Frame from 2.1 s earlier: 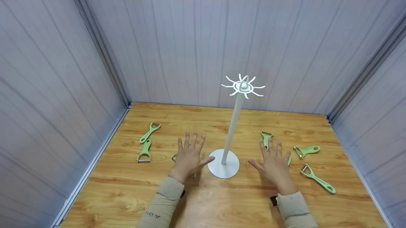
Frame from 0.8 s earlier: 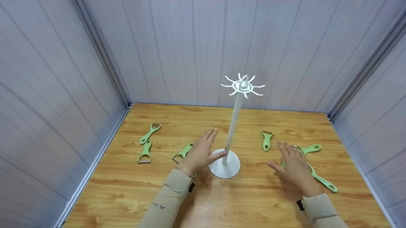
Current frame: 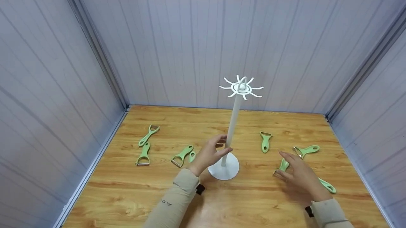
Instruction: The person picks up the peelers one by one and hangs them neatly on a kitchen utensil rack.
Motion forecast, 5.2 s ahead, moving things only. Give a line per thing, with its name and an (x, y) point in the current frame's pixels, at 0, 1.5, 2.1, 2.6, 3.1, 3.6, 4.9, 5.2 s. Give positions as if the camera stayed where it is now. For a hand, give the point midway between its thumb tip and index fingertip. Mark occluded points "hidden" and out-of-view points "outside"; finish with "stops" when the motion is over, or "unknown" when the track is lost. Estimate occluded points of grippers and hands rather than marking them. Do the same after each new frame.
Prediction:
green fish-shaped peeler: (282, 167) (282, 164) (277, 166) (276, 168) (274, 162) (270, 155) (261, 127) (259, 121)
right hand: (277, 161) (276, 164) (274, 168) (275, 171) (272, 162) (268, 154) (260, 129) (258, 124)

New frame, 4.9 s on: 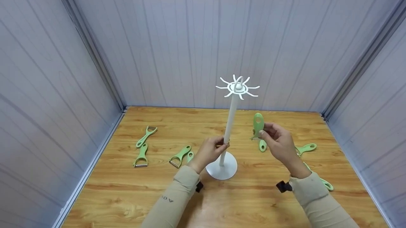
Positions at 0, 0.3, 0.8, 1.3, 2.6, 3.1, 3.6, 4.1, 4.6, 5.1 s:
green fish-shaped peeler: (258, 126) (255, 121) (252, 118) (246, 112) (239, 110) stops
right hand: (257, 128) (255, 123) (251, 121) (244, 114) (255, 112) (267, 116) (270, 119) (267, 124) (265, 127) (263, 128)

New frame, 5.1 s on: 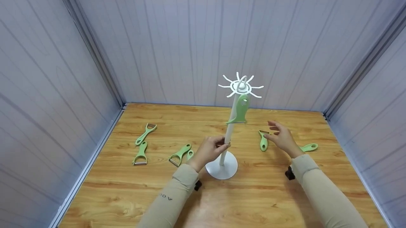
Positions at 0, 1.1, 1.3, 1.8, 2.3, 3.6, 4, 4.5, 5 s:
green fish-shaped peeler: (264, 141) (263, 140) (263, 142) (262, 148) (260, 153) (263, 150) (263, 147) (261, 142) (256, 137)
right hand: (264, 127) (258, 135) (259, 136) (260, 143) (258, 150) (261, 151) (261, 147) (257, 143) (253, 138)

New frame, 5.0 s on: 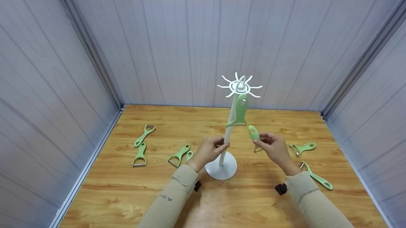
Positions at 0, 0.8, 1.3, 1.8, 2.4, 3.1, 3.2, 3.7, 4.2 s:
green fish-shaped peeler: (255, 137) (255, 128) (257, 124) (261, 118) (261, 109) (255, 107) (253, 108) (243, 110) (244, 110)
right hand: (252, 138) (253, 130) (254, 126) (258, 120) (258, 110) (254, 108) (253, 110) (241, 114) (245, 114)

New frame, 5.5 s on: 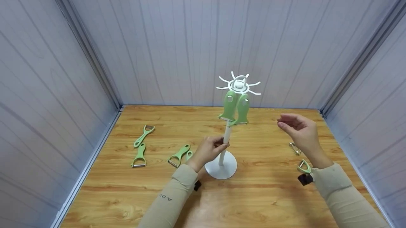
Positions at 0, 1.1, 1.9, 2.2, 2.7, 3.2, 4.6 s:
pale green Y-shaped peeler: (306, 169) (306, 169) (306, 169) (306, 169) (315, 176) (314, 174) (283, 155)
right hand: (277, 120) (290, 134) (293, 148) (295, 155) (299, 163) (298, 165) (287, 150)

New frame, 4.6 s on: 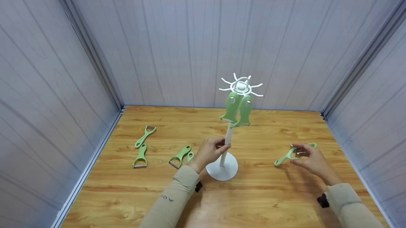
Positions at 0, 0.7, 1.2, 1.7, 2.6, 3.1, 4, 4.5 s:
pale green Y-shaped peeler: (287, 156) (281, 165) (281, 165) (279, 155) (273, 143) (272, 136) (270, 129) (270, 119)
right hand: (288, 152) (284, 167) (280, 167) (277, 156) (270, 145) (269, 138) (266, 130) (267, 121)

